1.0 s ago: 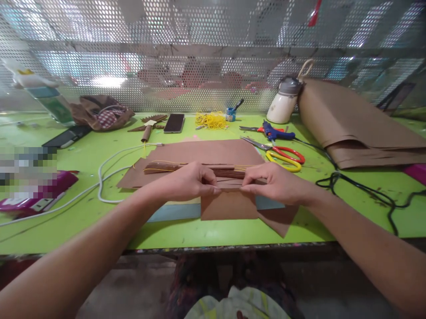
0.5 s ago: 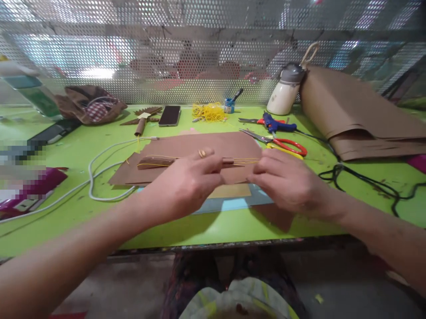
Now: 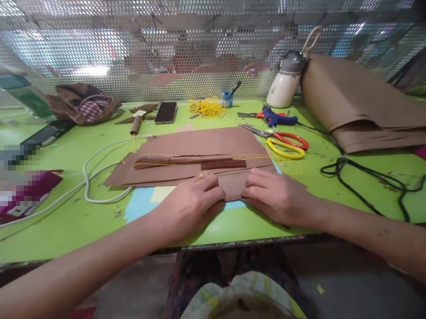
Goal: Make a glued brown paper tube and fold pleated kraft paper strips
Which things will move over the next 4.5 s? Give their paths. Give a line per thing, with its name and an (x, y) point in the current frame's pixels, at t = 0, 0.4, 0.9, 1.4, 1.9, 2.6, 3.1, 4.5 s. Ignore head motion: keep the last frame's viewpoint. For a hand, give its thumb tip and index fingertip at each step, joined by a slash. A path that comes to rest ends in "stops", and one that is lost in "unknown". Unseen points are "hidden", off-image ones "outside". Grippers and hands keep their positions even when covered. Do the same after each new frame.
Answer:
left hand: (222, 200)/(219, 205) (222, 195)/(218, 202) (214, 193)/(216, 199) (215, 193)/(220, 197) (215, 196)/(228, 198) (208, 201)/(222, 203) (209, 202)/(219, 203) (185, 211)/(204, 207)
right hand: (249, 198)/(246, 202) (245, 193)/(247, 201) (246, 193)/(249, 199) (250, 190)/(250, 198) (251, 191)/(249, 196) (251, 189)/(244, 194) (255, 199)/(231, 200) (271, 201)/(250, 201)

